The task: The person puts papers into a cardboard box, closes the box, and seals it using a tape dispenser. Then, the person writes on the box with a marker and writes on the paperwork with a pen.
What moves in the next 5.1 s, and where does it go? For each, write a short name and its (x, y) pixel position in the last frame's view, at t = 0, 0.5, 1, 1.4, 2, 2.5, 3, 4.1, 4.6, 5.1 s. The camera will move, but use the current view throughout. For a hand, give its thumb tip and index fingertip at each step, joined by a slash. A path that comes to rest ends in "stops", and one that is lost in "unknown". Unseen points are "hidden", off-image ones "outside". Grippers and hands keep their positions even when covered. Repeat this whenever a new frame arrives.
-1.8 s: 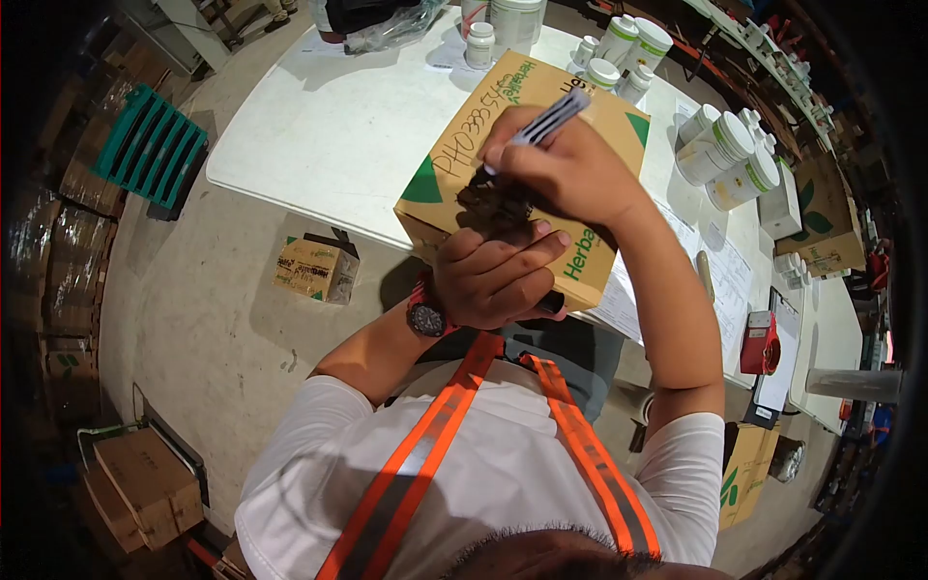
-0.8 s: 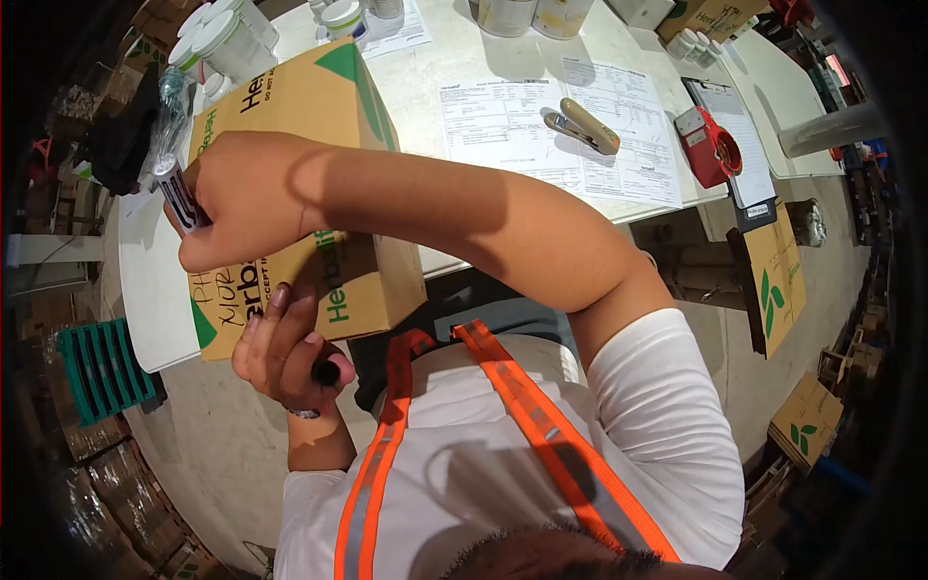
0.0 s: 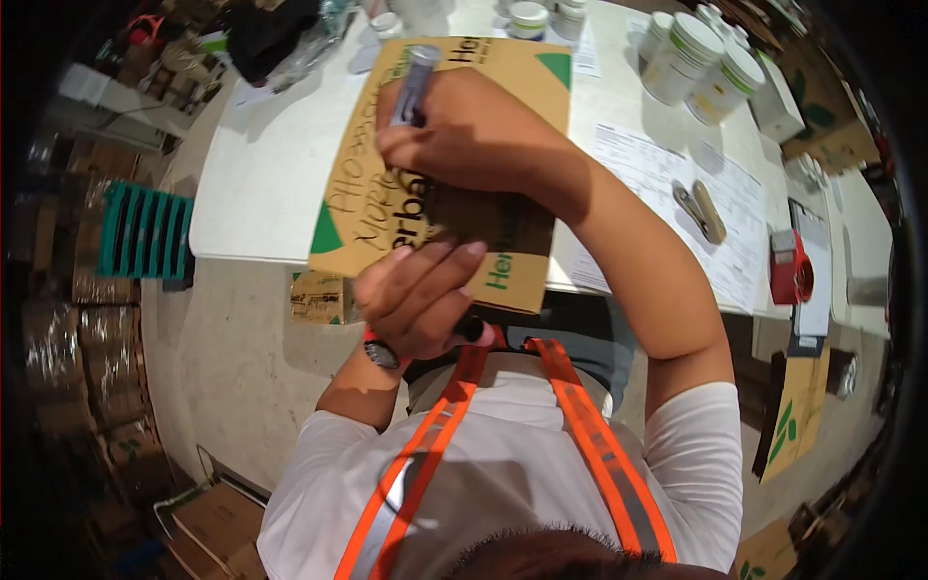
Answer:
Herbalife cardboard box: (442, 181) (434, 180) (438, 178) (493, 172) (501, 165) (441, 176) (410, 181) (406, 183) (394, 192) (395, 186)
black marker: (413, 87) (416, 92) (423, 67) (431, 35) (417, 57) (440, 39) (431, 53) (438, 38) (456, 9) (459, 5)
black marker cap: (470, 329) (476, 328) (476, 326) (464, 325) (464, 330) (465, 329) (465, 326) (469, 325) (439, 323) (427, 322)
left hand: (496, 330)/(458, 293) (496, 328)/(461, 294) (499, 328)/(460, 293) (489, 324)/(459, 292) (486, 333)/(458, 288) (491, 326)/(454, 294) (489, 326)/(446, 298) (490, 328)/(451, 296) (466, 327)/(426, 297) (455, 331)/(414, 295)
right hand: (388, 144)/(402, 143) (387, 129)/(395, 134) (386, 113)/(413, 124) (403, 84)/(414, 88) (394, 99)/(417, 97) (400, 84)/(410, 91) (385, 86)/(403, 91) (400, 64)/(416, 70) (422, 27)/(429, 39) (422, 32)/(435, 45)

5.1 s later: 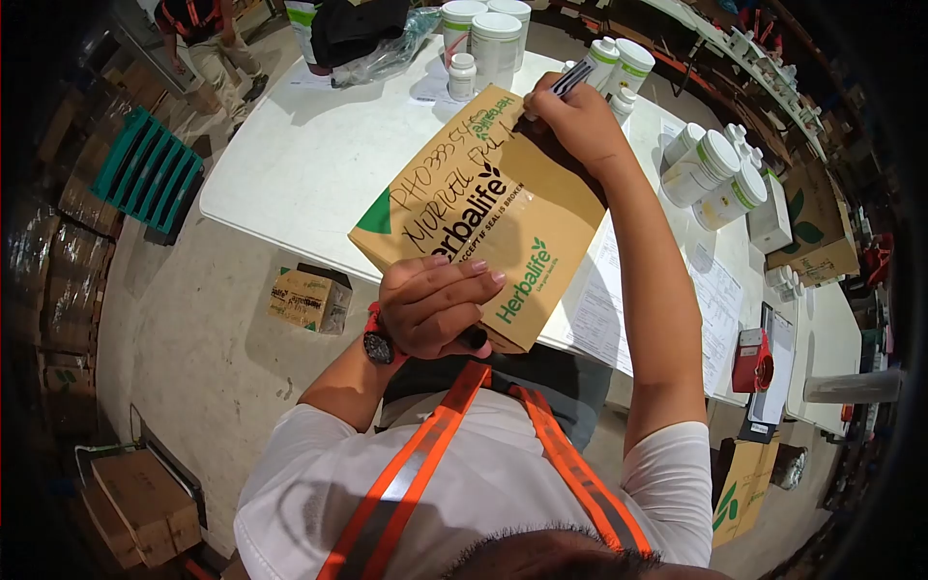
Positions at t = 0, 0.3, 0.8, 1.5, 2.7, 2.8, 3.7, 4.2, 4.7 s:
Herbalife cardboard box: (481, 217) (483, 217) (482, 216) (483, 215) (483, 215) (491, 216) (562, 227) (596, 237) (549, 227)
black marker: (561, 86) (561, 87) (564, 87) (577, 80) (582, 81) (570, 85) (621, 310) (611, 311) (642, 314)
right hand: (526, 96)/(528, 109) (532, 92)/(533, 102) (530, 92)/(534, 100) (545, 85)/(545, 96) (550, 76)/(551, 89) (542, 80)/(544, 92) (613, 307)/(626, 289) (602, 307)/(612, 290) (630, 301)/(634, 286)

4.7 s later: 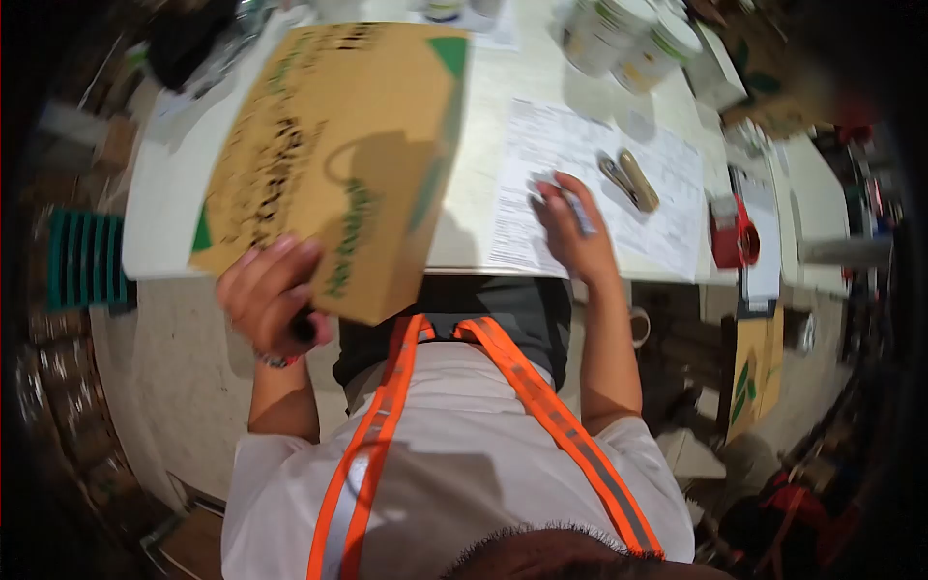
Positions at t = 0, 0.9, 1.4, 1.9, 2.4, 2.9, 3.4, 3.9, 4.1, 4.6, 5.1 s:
Herbalife cardboard box: (336, 167) (329, 169) (325, 170) (327, 170) (325, 170) (324, 167) (320, 151) (304, 148) stops
black marker: (574, 209) (418, 75) (426, 59) (437, 55) (450, 39) (459, 24) (510, 70) (584, 303) (567, 316) (532, 327) (549, 218)
black marker cap: (303, 328) (375, 279) (367, 290) (362, 285) (361, 286) (356, 290) (240, 285) (234, 409) (463, 308) (467, 328) (539, 285)
left hand: (335, 319)/(299, 285) (341, 322)/(294, 301) (342, 323)/(294, 300) (343, 319)/(293, 298) (336, 327)/(294, 300) (343, 322)/(290, 298) (262, 296)/(234, 256) (271, 374)/(249, 328) (472, 341)/(473, 311) (484, 363)/(485, 335) (507, 246)/(520, 204)
right hand: (553, 199)/(555, 179) (321, 138)/(338, 154) (334, 109)/(351, 127) (346, 94)/(364, 110) (366, 60)/(378, 80) (374, 50)/(388, 67) (437, 59)/(437, 32) (558, 300)/(553, 283) (553, 319)/(545, 313) (490, 339)/(496, 332) (549, 225)/(563, 232)

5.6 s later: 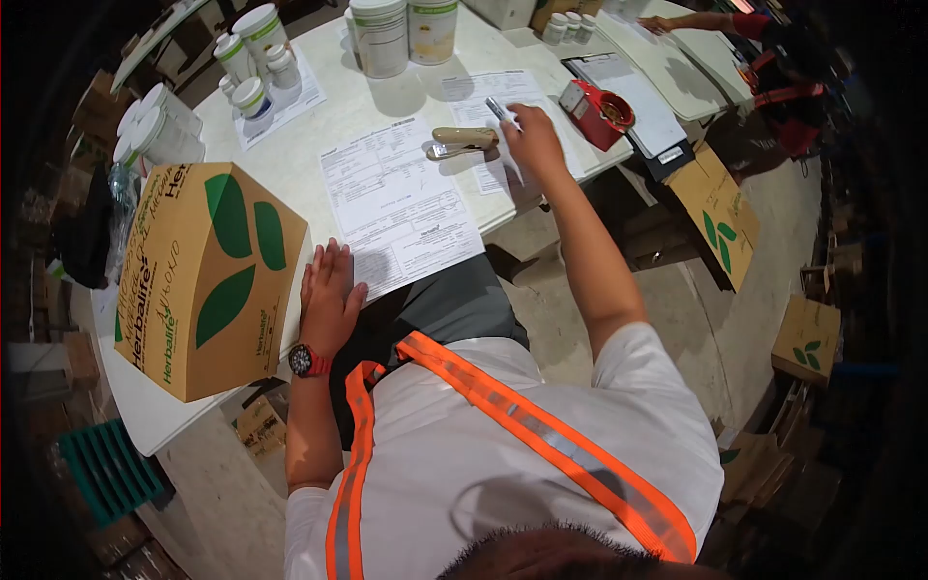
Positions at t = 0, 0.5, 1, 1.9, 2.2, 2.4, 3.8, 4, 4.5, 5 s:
black marker: (500, 113) (475, 129) stops
black marker cap: (460, 208) (493, 149) stops
ballpoint pen: hidden hidden hidden hidden hidden hidden (437, 278) (437, 248) (421, 271) (468, 216)
left hand: (357, 288)/(347, 256) (315, 379)/(298, 367) (340, 374)/(324, 357) (357, 314)/(356, 281) (360, 277)/(352, 247) (365, 290)/(353, 258) (370, 320)/(379, 317) (373, 314)/(388, 315) (383, 316)/(394, 322) (355, 270)/(354, 245)
right hand: (509, 127)/(515, 119) (466, 284)/(479, 260) (518, 334)/(512, 329) (518, 323)/(509, 313) (518, 321)/(509, 313) (568, 293)/(561, 295) (435, 262)/(426, 253) (462, 213)/(454, 217) (440, 240)/(434, 244) (463, 182)/(471, 143)

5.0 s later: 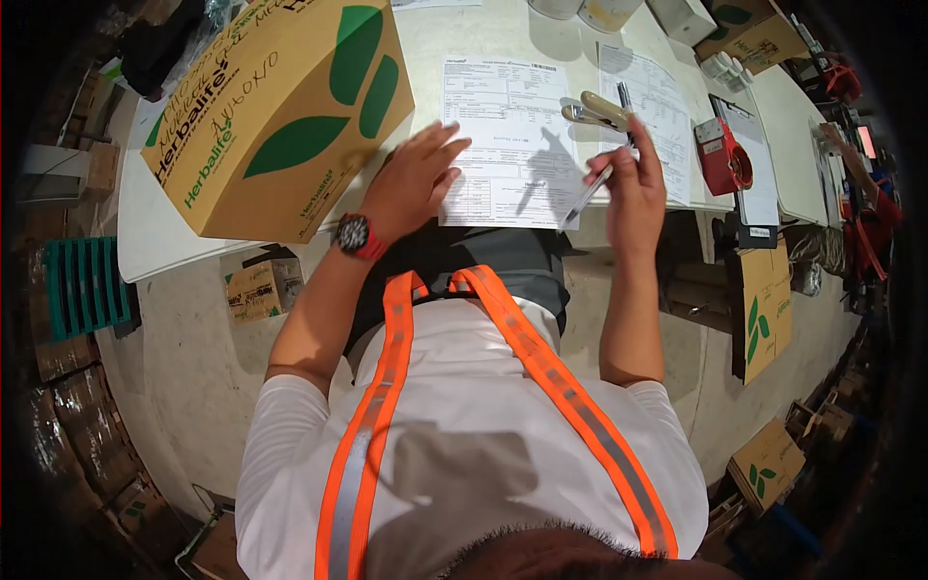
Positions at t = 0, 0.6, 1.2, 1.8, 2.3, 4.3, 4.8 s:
ballpoint pen: (597, 183) (628, 138) (578, 196) (581, 129) (546, 116) (557, 113) (559, 109)
printed paper form: (509, 142) (505, 151) (498, 152) (499, 158) (505, 163) stops
beige stapler: (599, 112) (611, 108) (624, 103) stops
left hand: (455, 175)/(465, 150) (456, 194)/(459, 156) (458, 178)/(456, 147) (464, 167)/(477, 144) (468, 177)/(482, 146) unknown
right hand: (614, 149)/(631, 120) (642, 133)/(649, 114) (556, 164)/(579, 161) (544, 103)/(542, 111) (509, 103)/(522, 122) (522, 99)/(535, 117) (525, 96)/(536, 114)

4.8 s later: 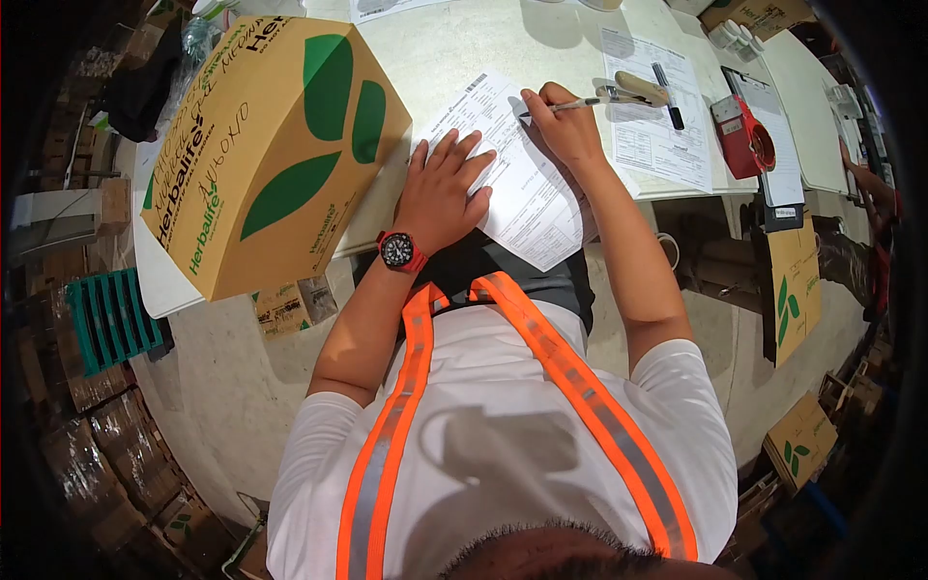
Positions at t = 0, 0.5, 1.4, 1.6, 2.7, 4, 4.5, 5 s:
black marker: (667, 94) (667, 94) hidden hidden hidden (587, 76) (702, 90) (702, 90)
ballpoint pen: (566, 106) (570, 105) hidden hidden hidden (593, 116) (705, 121) (683, 138)
printed paper form: (515, 171) (515, 171) (515, 171) (525, 161) (545, 119) (541, 79) (612, 109) (612, 118)
printed paper form: (657, 113) (657, 113) (657, 113) (657, 113) (657, 113) (626, 131) hidden hidden
beige stapler: (635, 90) (635, 90) (629, 88) (626, 90) (677, 65) (674, 101) stops
right hand: (527, 95)/(542, 113) (531, 95)/(544, 113) (643, 77)/(657, 65) (628, 86)/(643, 72) (665, 69)/(696, 68) (602, 99)/(614, 91) (707, 108)/(715, 108) (682, 119)/(700, 107)

